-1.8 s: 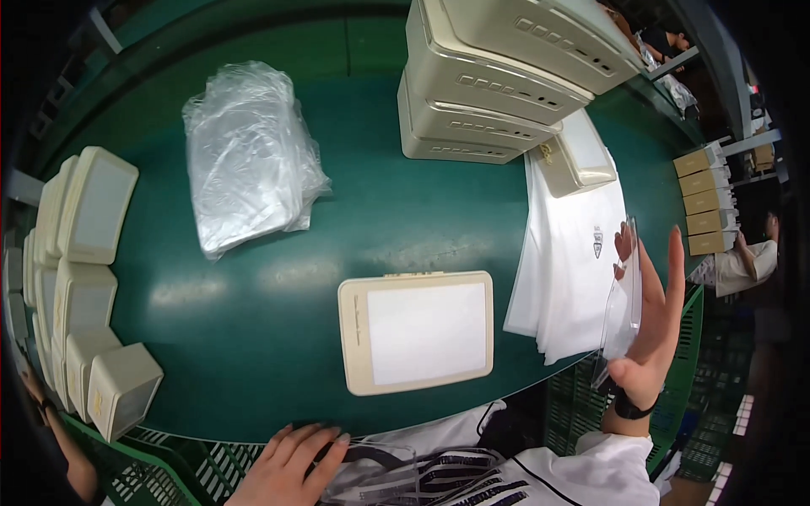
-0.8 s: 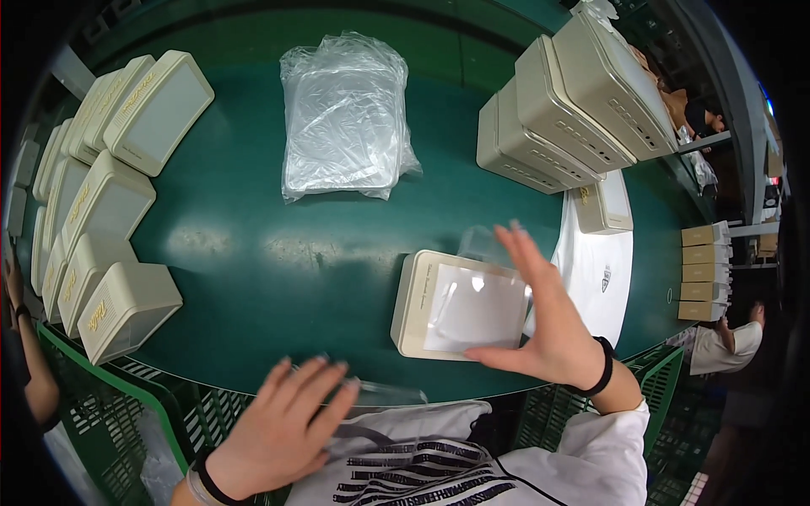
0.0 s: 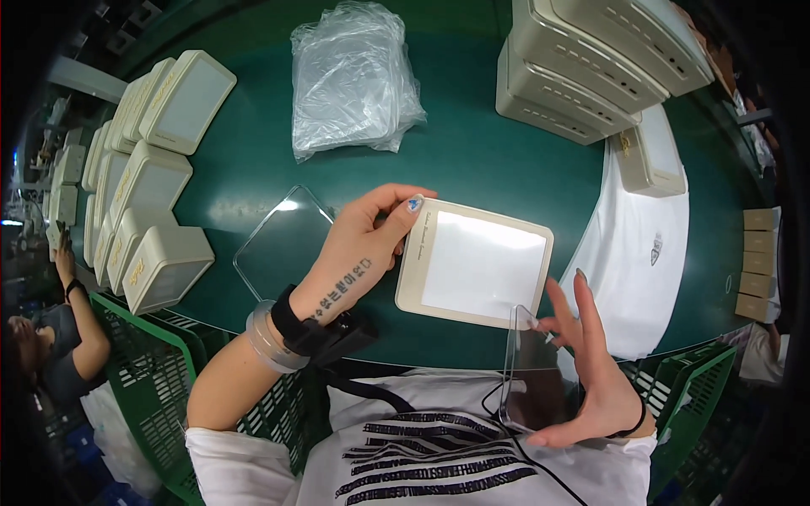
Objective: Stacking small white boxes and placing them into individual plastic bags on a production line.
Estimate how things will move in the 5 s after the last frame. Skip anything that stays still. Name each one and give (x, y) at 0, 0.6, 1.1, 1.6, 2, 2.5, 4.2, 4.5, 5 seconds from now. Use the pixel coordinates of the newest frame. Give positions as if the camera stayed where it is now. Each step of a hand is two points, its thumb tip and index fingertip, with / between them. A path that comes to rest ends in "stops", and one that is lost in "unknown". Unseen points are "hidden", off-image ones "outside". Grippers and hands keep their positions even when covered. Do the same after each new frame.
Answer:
clear plastic cover: (538, 373) (521, 319) (491, 283) (456, 263) (469, 265) (477, 272) hidden hidden hidden
left hand: (417, 206)/(429, 204) (375, 192)/(381, 193) (397, 159)/(405, 158) (413, 300)/(420, 192) (414, 331)/(423, 192) (401, 330)/(422, 198) unknown
right hand: (529, 447)/(575, 272) (520, 392)/(605, 241) (498, 348)/(558, 194) (448, 321)/(442, 191) (454, 338)/(468, 200) (517, 357)/(551, 224) unknown

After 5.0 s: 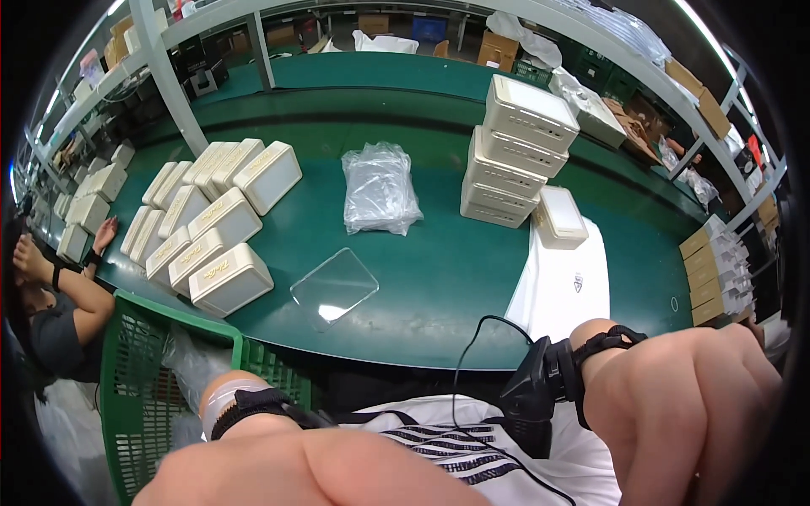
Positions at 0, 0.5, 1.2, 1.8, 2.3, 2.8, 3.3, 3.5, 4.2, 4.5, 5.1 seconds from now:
clear plastic cover: (334, 285) (334, 285) (334, 285) (414, 259) (566, 267) (513, 284) (493, 269) (467, 283) (453, 263) (452, 298) (454, 295)
cream box with white face: (232, 280) (232, 280) (232, 280) (247, 275) (435, 295) (451, 297) stops

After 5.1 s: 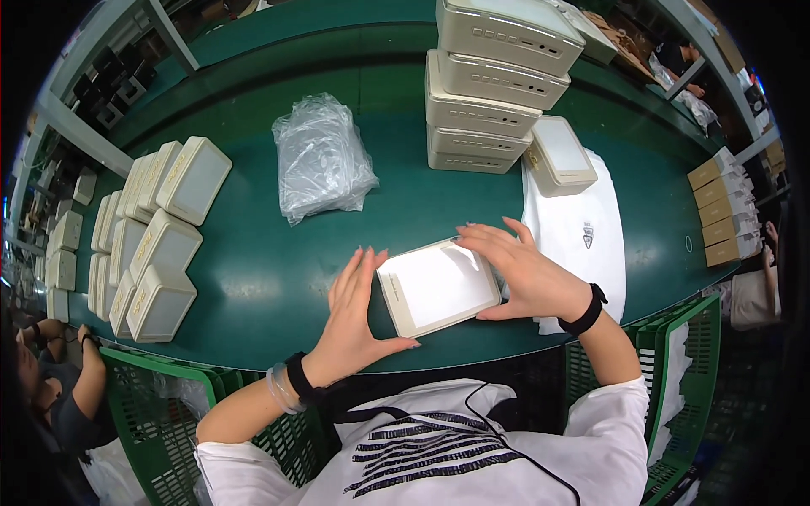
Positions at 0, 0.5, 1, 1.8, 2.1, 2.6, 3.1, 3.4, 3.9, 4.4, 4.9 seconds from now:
clear plastic cover: (439, 286) (444, 291) (444, 287) outside outside outside stops
cream box with white face: (439, 287) (445, 296) (444, 289) outside outside outside stops
cream box with white face: (161, 302) (161, 302) (161, 302) (161, 302) (161, 302) (171, 298) (311, 331) (465, 344) (475, 201) (476, 209) (476, 209)
cream box with white face: (165, 244) (165, 244) (165, 244) (165, 244) (165, 244) (165, 244) (165, 244) (165, 248) (263, 288) (362, 276) (355, 277)
left hand: (413, 347)/(375, 251) (407, 354)/(403, 273) (416, 344)/(399, 248) (486, 2)/outside (474, 22)/outside (177, 321)/(147, 284) (291, 333)/(288, 270) (193, 252)/(165, 216) (247, 273)/(262, 240) (349, 236)/(335, 225) (206, 192)/(173, 172)
right hand: (484, 317)/(463, 241) (492, 324)/(460, 254) (481, 316)/(448, 249) (564, 9)/outside (582, 31)/outside (571, 253)/(570, 203) (391, 344)/(382, 277) (497, 338)/(479, 320) (508, 203)/(490, 199) (542, 264)/(543, 238) (455, 348)/(447, 317)

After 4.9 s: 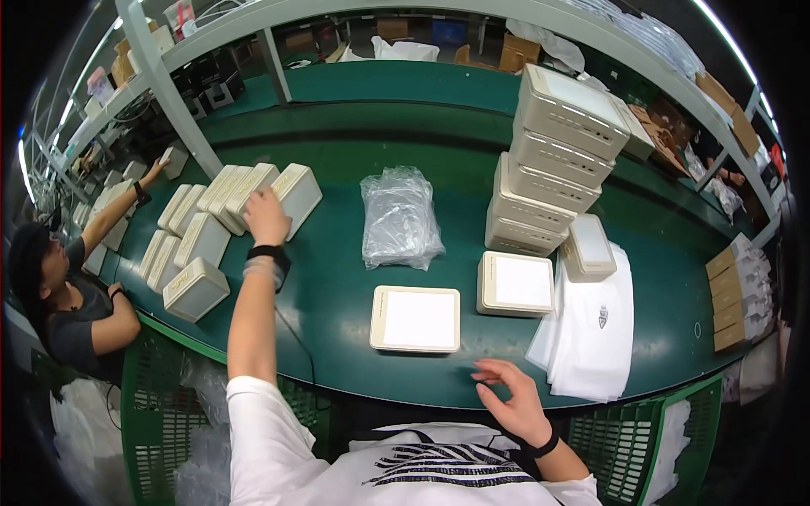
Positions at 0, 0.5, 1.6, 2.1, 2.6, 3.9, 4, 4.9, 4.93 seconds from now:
cream box with white face: (415, 319) (412, 319) (491, 362) (490, 363) (491, 360) hidden hidden hidden hidden
cream box with white face: (292, 200) (291, 271) (406, 283) stops
cream box with white face: (195, 290) (195, 290) (194, 290) (335, 334) (382, 351) stops
thin clear plastic bag: hidden hidden hidden hidden (402, 201) (490, 342) (470, 331) (490, 348) (495, 354)
clear plastic cover: hidden hidden hidden hidden hidden (495, 336) (475, 327) (498, 343) (503, 348)
clear plastic cover: hidden hidden hidden hidden hidden (491, 339) (472, 330) (497, 347) (501, 352)
left hand: (289, 217)/(264, 189) (260, 265)/(265, 250) (195, 286)/(183, 262) (316, 335)/(325, 289) (418, 229)/(373, 205) (404, 368)/(454, 366) (414, 374)/(443, 355) (438, 376)/(466, 379) (439, 379)/(467, 384)
right hand: (482, 389)/(481, 363) (429, 351)/(412, 288) (527, 403)/(550, 357) (489, 396)/(476, 346) (485, 393)/(475, 346) (537, 378)/(485, 261) (509, 377)/(463, 271) (521, 386)/(497, 299) (524, 382)/(499, 293)

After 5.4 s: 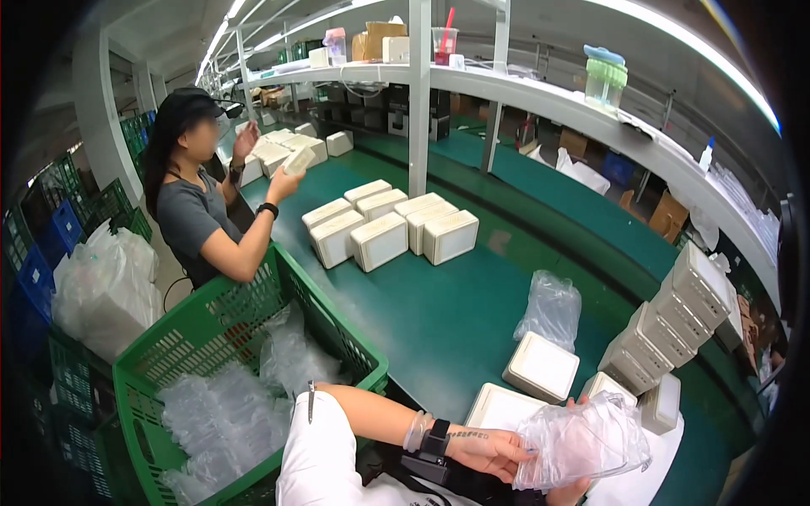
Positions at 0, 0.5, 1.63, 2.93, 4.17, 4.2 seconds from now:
thin clear plastic bag: (582, 441) (561, 448) (569, 461) (574, 420) (355, 305) (334, 313)
clear plastic cover: (592, 438) hidden (613, 443) (643, 401) (632, 408) (628, 406)
clear plastic cover: (590, 440) hidden (610, 445) (643, 404) (630, 411) (626, 409)
left hand: (535, 453)/(540, 470) (534, 456)/(542, 470) outside (560, 438)/(565, 443) (334, 317)/(337, 319) (291, 334)/(293, 334)

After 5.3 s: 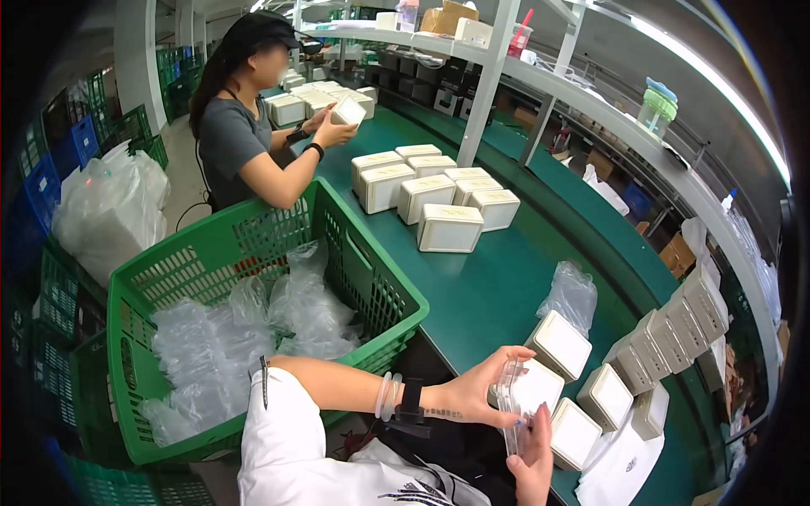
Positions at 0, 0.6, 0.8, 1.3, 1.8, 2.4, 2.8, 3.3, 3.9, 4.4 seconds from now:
clear plastic cover: (521, 411) (531, 398) (572, 395) (580, 447) (566, 436) (567, 436) (565, 435) (572, 435) (559, 436) (564, 429)
clear plastic cover: (514, 409) (513, 390) (504, 396) (489, 452) (520, 447) (499, 453) (505, 456) (516, 441) (507, 442) (507, 411)
left hand: (512, 428)/(531, 354) (486, 445)/(526, 311) (479, 443)/(526, 323) (452, 487)/(515, 424) (496, 474)/(544, 415) (494, 484)/(532, 424) (494, 479)/(528, 424) (535, 470)/(535, 419) (522, 472)/(543, 404) (542, 425)/(551, 384)
right hand: (515, 451)/(538, 414) (522, 462)/(587, 386) (548, 447)/(624, 394) (579, 483)/(615, 435) (567, 471)/(597, 420) (563, 480)/(600, 419) (561, 481)/(595, 420) (563, 484)/(596, 424) (553, 475)/(577, 425) (557, 467)/(579, 414)

